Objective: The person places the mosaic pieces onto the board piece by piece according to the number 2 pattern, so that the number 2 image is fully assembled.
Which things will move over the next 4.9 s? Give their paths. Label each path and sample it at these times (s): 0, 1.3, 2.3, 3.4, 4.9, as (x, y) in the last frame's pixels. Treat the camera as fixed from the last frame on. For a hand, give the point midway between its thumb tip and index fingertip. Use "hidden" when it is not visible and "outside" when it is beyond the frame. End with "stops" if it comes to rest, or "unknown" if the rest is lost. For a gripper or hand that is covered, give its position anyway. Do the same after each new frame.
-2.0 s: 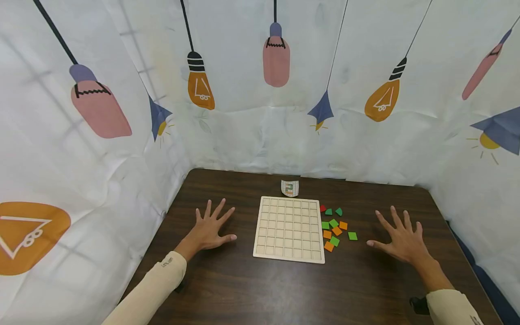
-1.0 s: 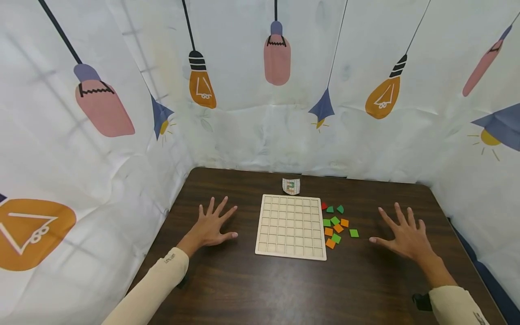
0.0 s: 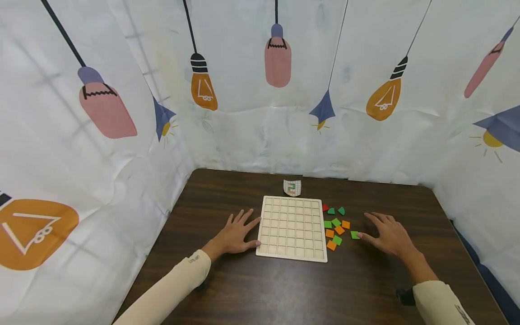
right hand: (357, 226) (336, 213) (334, 211) (332, 212) (323, 209)

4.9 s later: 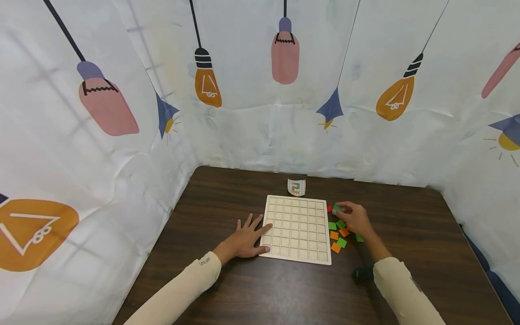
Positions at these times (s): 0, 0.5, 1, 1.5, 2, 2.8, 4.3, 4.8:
dark green rounded mosaic tile: (337, 209) (325, 208) (316, 208) (308, 211) (306, 210) stops
right hand: (328, 210) (318, 211) (308, 211) (301, 212) (299, 212) (295, 213) stops

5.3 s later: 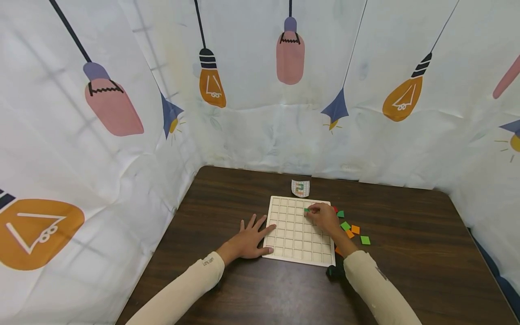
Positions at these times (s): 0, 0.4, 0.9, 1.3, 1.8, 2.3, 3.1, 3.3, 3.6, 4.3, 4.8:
right hand: (299, 213) (307, 215) (326, 222) (344, 228) (360, 236) (362, 239) (362, 240) (362, 240) (362, 241) (360, 242) (357, 238)

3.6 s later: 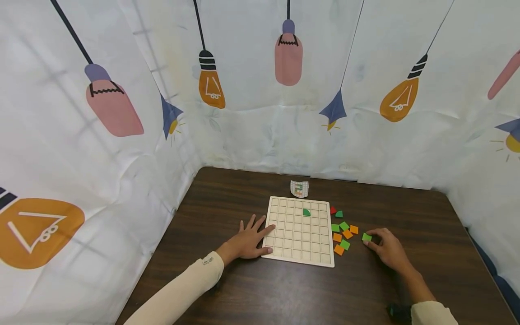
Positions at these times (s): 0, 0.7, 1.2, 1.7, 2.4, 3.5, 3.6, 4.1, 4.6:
light green square mosaic tile: (367, 237) (366, 238) (364, 239) (362, 236) (343, 228) (315, 213) (314, 213) (307, 211) (301, 210)
right hand: (361, 241) (359, 241) (356, 238) (352, 236) (334, 231) (309, 216) (308, 216) (300, 215) (294, 213)

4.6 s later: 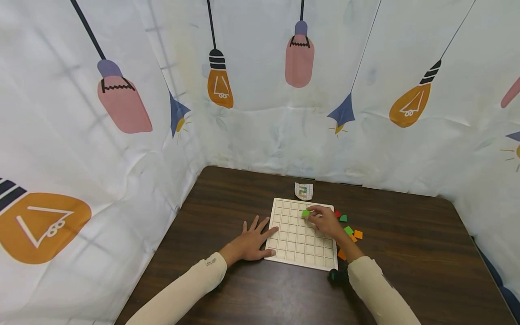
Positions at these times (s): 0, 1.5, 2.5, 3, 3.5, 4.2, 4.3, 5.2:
right hand: (299, 216) (295, 216) (297, 216) (310, 221) (338, 229) (355, 236) stops

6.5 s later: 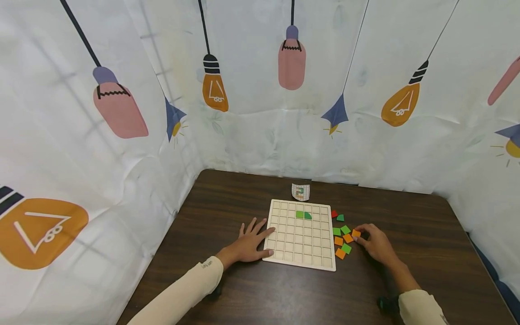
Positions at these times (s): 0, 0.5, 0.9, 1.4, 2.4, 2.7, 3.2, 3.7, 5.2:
orange square mosaic tile: (356, 234) (357, 235) (358, 234) (356, 228) (338, 221) (331, 219) (318, 217) (306, 214) (291, 213)
right hand: (349, 237) (350, 238) (350, 237) (347, 231) (330, 223) (324, 222) (311, 220) (298, 217) (285, 215)

